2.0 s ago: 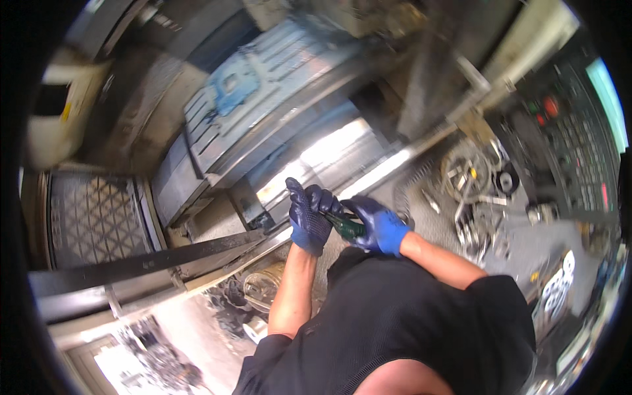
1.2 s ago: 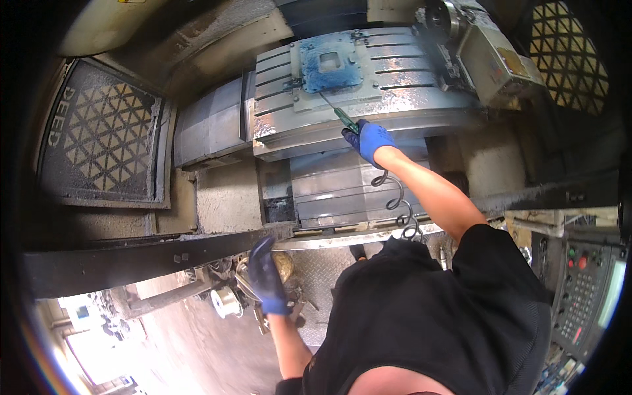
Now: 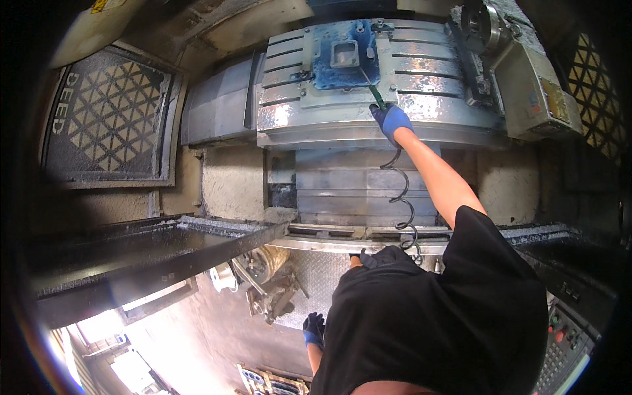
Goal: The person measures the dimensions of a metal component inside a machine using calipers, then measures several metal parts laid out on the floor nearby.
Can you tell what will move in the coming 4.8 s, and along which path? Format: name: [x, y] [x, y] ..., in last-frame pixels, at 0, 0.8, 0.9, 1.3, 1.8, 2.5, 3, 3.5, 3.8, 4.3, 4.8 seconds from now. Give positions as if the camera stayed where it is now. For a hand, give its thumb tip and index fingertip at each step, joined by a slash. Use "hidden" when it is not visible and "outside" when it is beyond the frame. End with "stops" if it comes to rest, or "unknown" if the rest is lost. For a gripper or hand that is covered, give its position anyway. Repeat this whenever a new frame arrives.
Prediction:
green air blow gun with coiled hose: [376, 96] [348, 90] [350, 90] [354, 87] [364, 88] [366, 87] [365, 85] [356, 87] [353, 79] [355, 71] [379, 76]
left hand: [311, 314]/[313, 312] [326, 329]/[333, 330] [329, 330]/[335, 330] [333, 331]/[340, 330] [337, 331]/[343, 331] [339, 337]/[340, 335] [342, 339]/[347, 338] [341, 336]/[346, 336] [343, 336]/[348, 336] [351, 338]/[356, 337] [348, 333]/[354, 333]
right hand: [371, 107]/[382, 111] [342, 99]/[356, 106] [342, 97]/[355, 105] [346, 88]/[357, 98] [355, 93]/[367, 99] [357, 87]/[364, 99] [361, 95]/[365, 100] [347, 89]/[356, 93] [357, 97]/[359, 93] [351, 84]/[358, 84] [357, 81]/[362, 81]

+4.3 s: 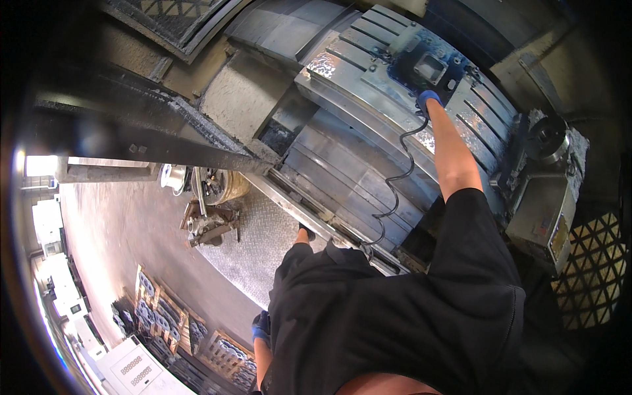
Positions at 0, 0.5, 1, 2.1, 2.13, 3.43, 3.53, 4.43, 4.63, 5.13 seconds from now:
green air blow gun with coiled hose: [421, 92] [437, 110] [454, 132] [422, 365] [420, 364] [426, 386] [426, 386] [426, 386] [426, 386] hidden
left hand: [262, 308]/[267, 310] [262, 303]/[266, 305] [268, 259]/[272, 264] [256, 202]/[258, 205] [256, 204]/[258, 206] [359, 259]/[355, 256] [373, 270]/[368, 267] [396, 292]/[391, 288] [398, 292]/[394, 288] [360, 310]/[375, 333]
right hand: [409, 99]/[414, 103] [417, 101]/[419, 104] [452, 134]/[445, 137] [421, 359]/[418, 358] [420, 359]/[417, 358] [429, 385]/[429, 379] outside unknown

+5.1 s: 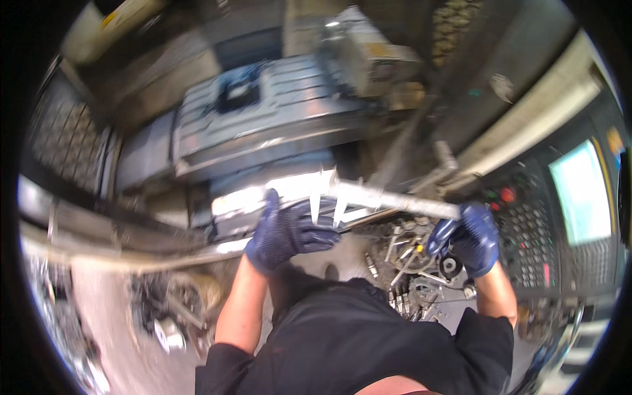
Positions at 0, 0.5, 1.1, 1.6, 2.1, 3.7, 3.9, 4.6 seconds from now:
steel vernier calipers: [385, 199] [263, 212] [254, 194] [263, 172] [268, 157] [245, 77] [242, 77] [240, 79]
left hand: [273, 190]/[321, 205] [234, 217]/[243, 225] [220, 189]/[236, 195] [205, 146]/[204, 147] [200, 103]/[199, 107] [207, 99]/[207, 106] stops
right hand: [473, 209]/[444, 237] [295, 225]/[295, 211] [257, 199]/[263, 199] [263, 173]/[264, 180] [265, 157]/[266, 166] [243, 71]/[242, 68] [244, 69]/[236, 70] [242, 71]/[239, 77]

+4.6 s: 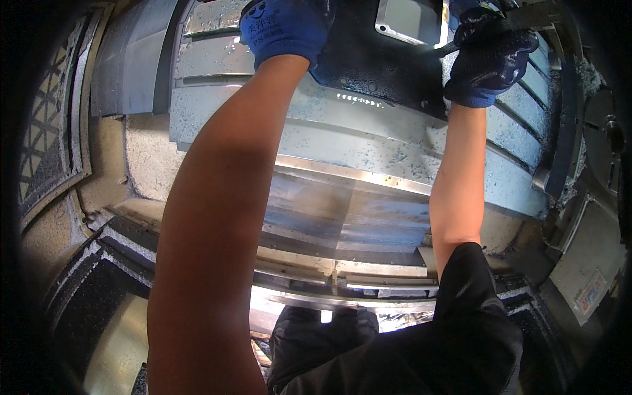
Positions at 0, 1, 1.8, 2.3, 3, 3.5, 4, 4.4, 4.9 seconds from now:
steel vernier calipers: [499, 28] [495, 32] [491, 33] [492, 32] [494, 32] [529, 55] [383, 157] [374, 166] [373, 167]
left hand: outside outside outside outside outside outside/[307, 0] outside outside outside
right hand: [537, 37]/[493, 15] [522, 45]/[504, 20] [480, 16]/[500, 22] [490, 20]/[494, 25] [488, 14]/[511, 23] [558, 96]/[548, 46] [394, 173]/[405, 136] [387, 181]/[397, 146] [386, 183]/[395, 147]

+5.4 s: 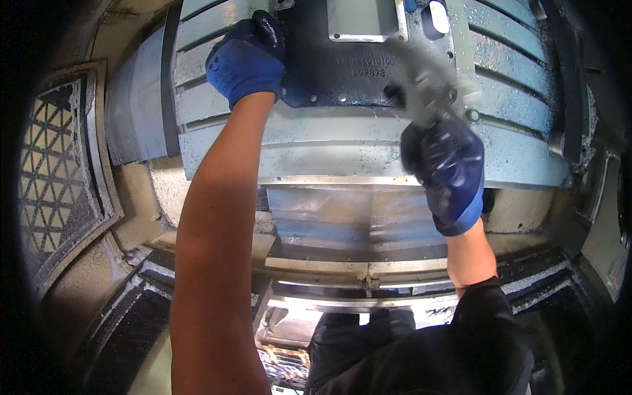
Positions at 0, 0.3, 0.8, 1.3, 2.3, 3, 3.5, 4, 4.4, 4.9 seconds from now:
steel vernier calipers: [423, 84] [444, 28] [351, 7] [344, 10] [347, 12] [345, 14] [344, 14] [344, 18] [345, 16] [373, 10]
right hand: [428, 135]/[407, 101] [449, 40]/outside outside outside [365, 9]/outside [364, 13]/outside [365, 13]/outside [367, 15]/outside [371, 15]/outside [396, 45]/outside

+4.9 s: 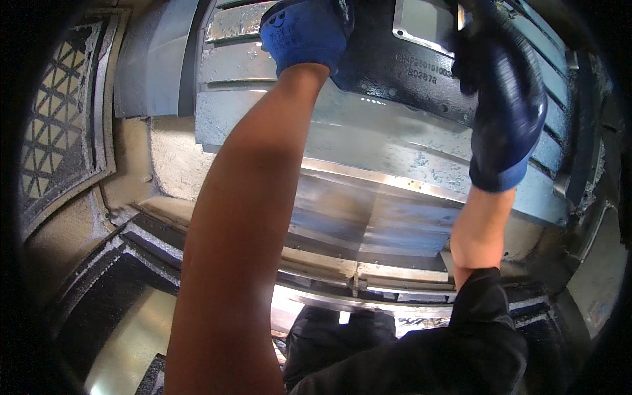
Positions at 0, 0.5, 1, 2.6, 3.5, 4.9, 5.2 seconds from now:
steel vernier calipers: [464, 25] [408, 162] [404, 169] [508, 43] [513, 45] [497, 38] [498, 39]
left hand: outside/[329, 7] outside/[319, 5] outside outside/[315, 2] outside outside/[325, 7] outside/[324, 5]
right hand: [476, 63]/[481, 21] [426, 180]/[427, 146] [418, 187]/[424, 155] [538, 58]/[548, 29] [541, 46]/[561, 20] [554, 63]/[530, 8] [537, 52]/[529, 8]

